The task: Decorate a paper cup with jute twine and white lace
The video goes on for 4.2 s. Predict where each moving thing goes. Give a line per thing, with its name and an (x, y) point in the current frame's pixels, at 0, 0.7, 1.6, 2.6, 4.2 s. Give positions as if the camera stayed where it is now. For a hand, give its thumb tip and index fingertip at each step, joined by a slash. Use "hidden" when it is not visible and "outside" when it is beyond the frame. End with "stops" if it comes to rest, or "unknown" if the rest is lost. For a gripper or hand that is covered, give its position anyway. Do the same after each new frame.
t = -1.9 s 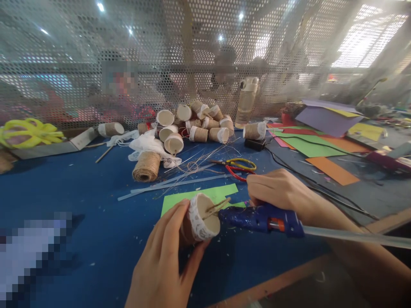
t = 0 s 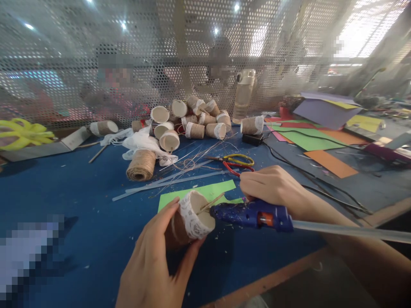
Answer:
paper cup wrapped in jute twine and white lace: (191, 219) (191, 219) (191, 220) (191, 220) (166, 223)
blue hot glue gun: (254, 215) (253, 216) (251, 218) (254, 220) (240, 201)
left hand: (191, 232)/(177, 204) (191, 233)/(179, 204) (191, 235)/(177, 206) (193, 236)/(180, 204) (171, 234)/(151, 203)
right hand: (246, 194)/(261, 204) (245, 198)/(259, 206) (245, 204)/(260, 207) (245, 208)/(258, 212) (239, 197)/(240, 199)

